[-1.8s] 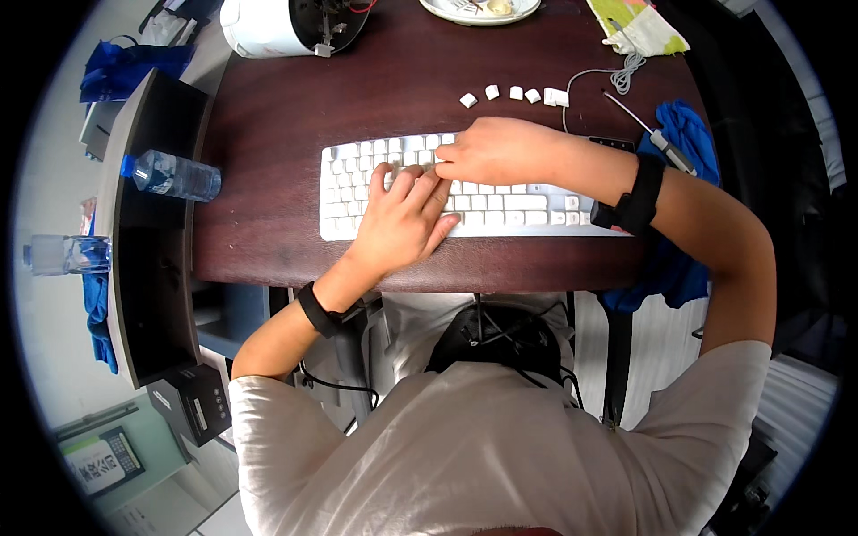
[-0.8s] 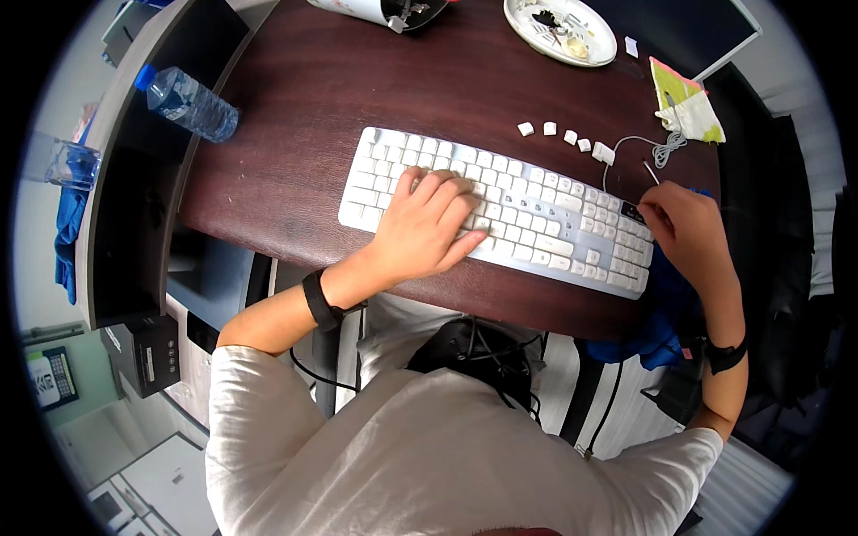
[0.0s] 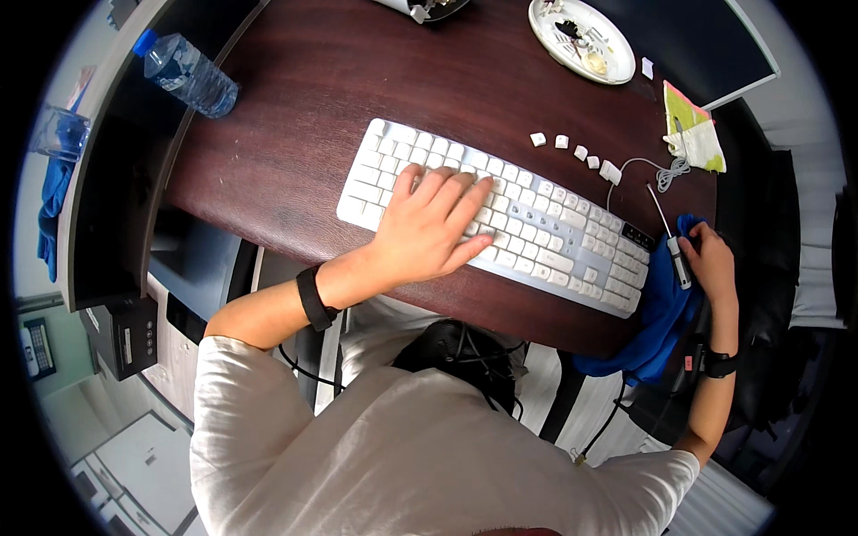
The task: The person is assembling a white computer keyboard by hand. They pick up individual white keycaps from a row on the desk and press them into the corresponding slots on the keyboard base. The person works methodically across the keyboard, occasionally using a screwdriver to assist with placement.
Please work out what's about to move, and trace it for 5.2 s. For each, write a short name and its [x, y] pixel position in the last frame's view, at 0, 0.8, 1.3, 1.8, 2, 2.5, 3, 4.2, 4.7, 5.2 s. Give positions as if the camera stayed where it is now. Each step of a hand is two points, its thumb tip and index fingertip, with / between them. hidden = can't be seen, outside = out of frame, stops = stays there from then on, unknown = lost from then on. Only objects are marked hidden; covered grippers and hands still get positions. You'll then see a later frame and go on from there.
gray-handled screwdriver: [673, 244] [669, 216] [570, 234] [568, 243] [566, 246] [567, 245] [625, 250] [666, 224] [672, 234] [672, 234]
small white keycap: [538, 139] [538, 139] [538, 139] [538, 139] [538, 139] [538, 139] [538, 139] [538, 139] [537, 141] [566, 198]
left hand: [483, 235]/[485, 180] [459, 210]/[469, 177] [474, 230]/[490, 199] [464, 233]/[476, 212] [464, 235]/[478, 213] [457, 227]/[477, 201] [461, 245]/[487, 216] [467, 242]/[482, 223] [463, 231]/[474, 217] [454, 220]/[462, 208]
right hand: [683, 240]/[695, 237] [672, 249]/[670, 242] [576, 257]/[583, 245] [563, 262]/[574, 253] [559, 264]/[575, 257] [563, 263]/[579, 256] [624, 270]/[633, 264] [668, 229]/[673, 218] [539, 154]/[535, 139] [571, 212]/[572, 197]

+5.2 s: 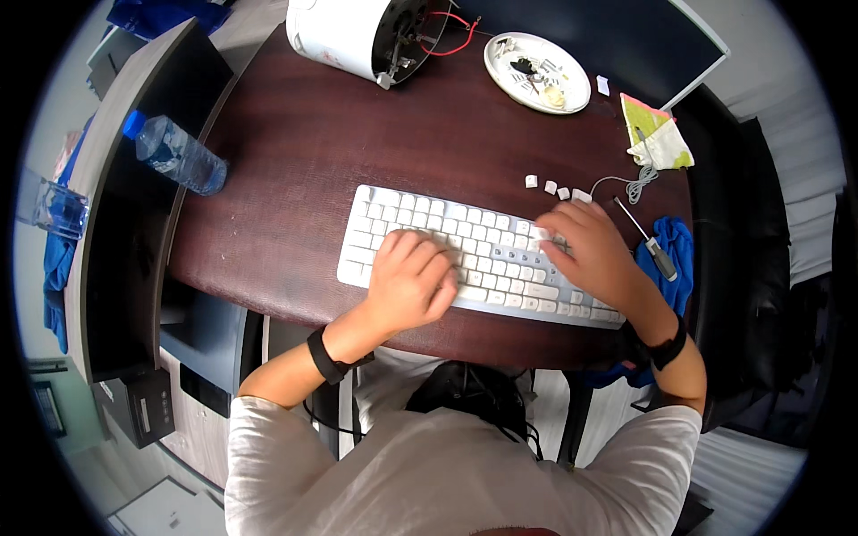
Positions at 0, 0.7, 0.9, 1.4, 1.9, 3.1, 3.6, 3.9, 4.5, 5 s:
left hand: [443, 270]/[448, 258] [303, 366]/[316, 370] [304, 378]/[314, 385] [299, 329]/[298, 333] [324, 311]/[321, 296] [292, 351]/[292, 348] [280, 325]/[280, 319] [289, 327]/[290, 319] [291, 332]/[292, 323] [306, 358]/[301, 353]
right hand: [548, 243]/[546, 230] [610, 421]/[602, 420] [607, 431]/[599, 432] [607, 379]/[600, 379] [610, 372]/[601, 373] [622, 377]/[620, 375] [603, 354]/[601, 350] [600, 337]/[597, 333] [611, 350]/[604, 348] [663, 398]/[657, 405]

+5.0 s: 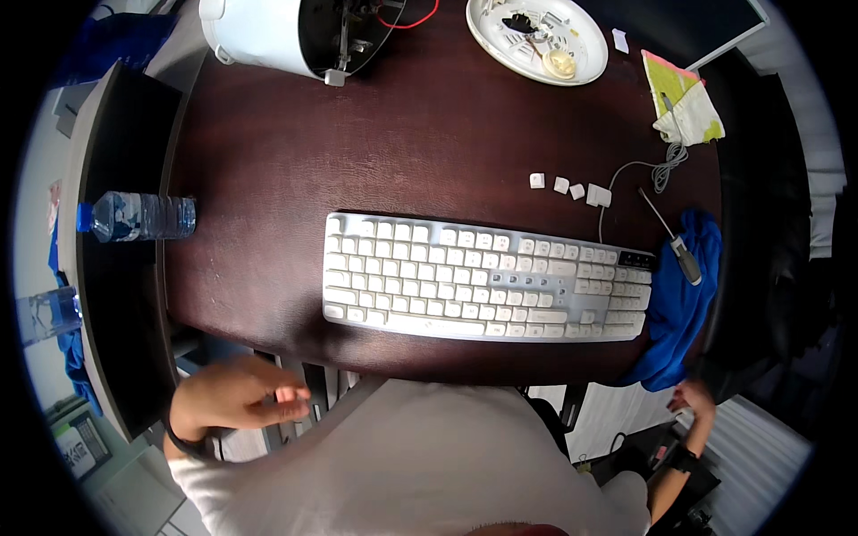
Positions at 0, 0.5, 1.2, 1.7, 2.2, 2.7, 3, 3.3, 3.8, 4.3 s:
white computer keyboard: [492, 281] [497, 282] [484, 243] [483, 253] stops
small white keycap: hidden [564, 296] [523, 264] [510, 261] [496, 253] [492, 252] [489, 235] [484, 240] [491, 235] [492, 224]
left hand: [309, 408]/[305, 397] [445, 322]/[480, 284] [420, 299]/[482, 215] [413, 305]/[484, 224] [425, 309]/[488, 251] [454, 284]/[479, 237] [483, 250]/[477, 239] [475, 244]/[472, 239] [488, 241]/[484, 241] [484, 234]/[481, 236]
right hand: [678, 381]/[672, 385] [564, 307]/[580, 294] [520, 281]/[533, 266] [510, 281]/[518, 259] [495, 272]/[509, 250] [503, 265]/[504, 244] [491, 267]/[497, 241] [486, 263]/[493, 236] [494, 252]/[493, 229] [490, 250]/[499, 219]

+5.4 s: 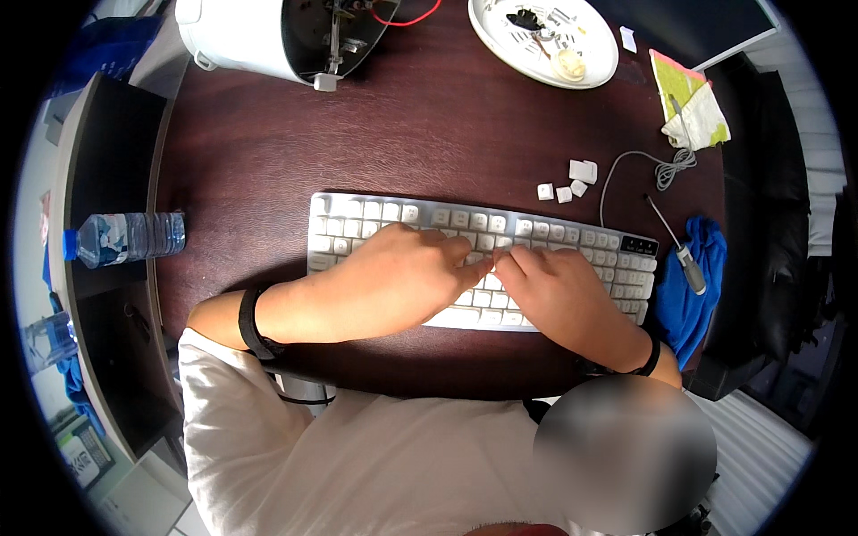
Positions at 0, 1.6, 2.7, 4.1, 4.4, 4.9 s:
small white keycap: [546, 192] [545, 191] [506, 256] [511, 262] stops
left hand: [459, 279]/[481, 264] [453, 267]/[482, 244] [438, 273]/[495, 256] [459, 291]/[507, 260] [460, 291]/[508, 260] [459, 292]/[515, 263]
right hand: [511, 279]/[512, 273] [546, 217]/[554, 211] [511, 270]/[517, 254] [519, 271]/[521, 261] stops

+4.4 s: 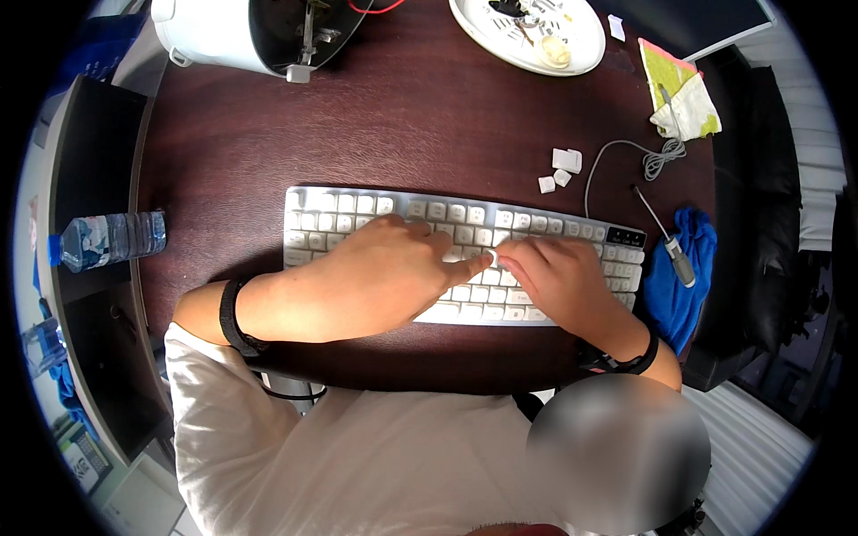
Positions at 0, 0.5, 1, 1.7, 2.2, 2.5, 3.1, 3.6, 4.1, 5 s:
small white keycap: [547, 184] [547, 184] [547, 184] [547, 184] [547, 184] [547, 184] [547, 184] [547, 184] [546, 185] [502, 261]
left hand: [439, 284]/[489, 252] [439, 286]/[496, 255] [420, 284]/[480, 259] [420, 284]/[483, 257] [417, 285]/[481, 257] [419, 285]/[483, 255] [430, 286]/[485, 257] stops
right hand: [509, 265]/[510, 254] [503, 265]/[507, 254] [496, 274]/[502, 258] [499, 269]/[501, 255] [499, 268]/[498, 250] [501, 268]/[501, 257] [501, 268]/[502, 263] [505, 270]/[502, 263] [554, 196]/[554, 177] [505, 269]/[516, 259]

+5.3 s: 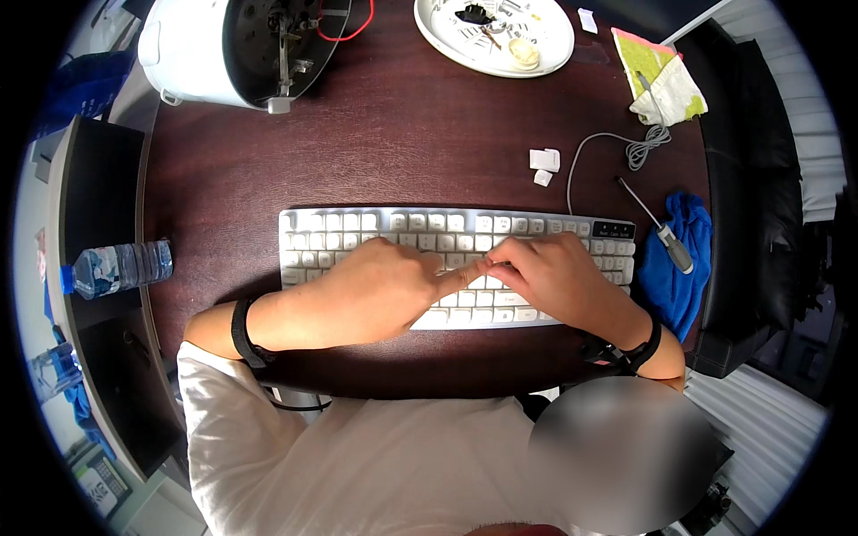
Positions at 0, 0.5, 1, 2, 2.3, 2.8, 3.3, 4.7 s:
small white keycap: [543, 177] [543, 177] [543, 177] [536, 185] [533, 191] [532, 191] [512, 260] [511, 259]
left hand: [416, 294]/[484, 260] [423, 294]/[481, 257] [424, 293]/[479, 259] [439, 295]/[475, 245] [443, 296]/[484, 257] [444, 302]/[487, 258] [442, 303]/[487, 258] [446, 303]/[484, 250]
right hand: [493, 274]/[501, 262] [487, 278]/[497, 264] [497, 265]/[511, 257] [535, 194]/[551, 180] [540, 195]/[541, 184] [536, 202]/[539, 185] [515, 274]/[520, 255] [511, 277]/[533, 262]

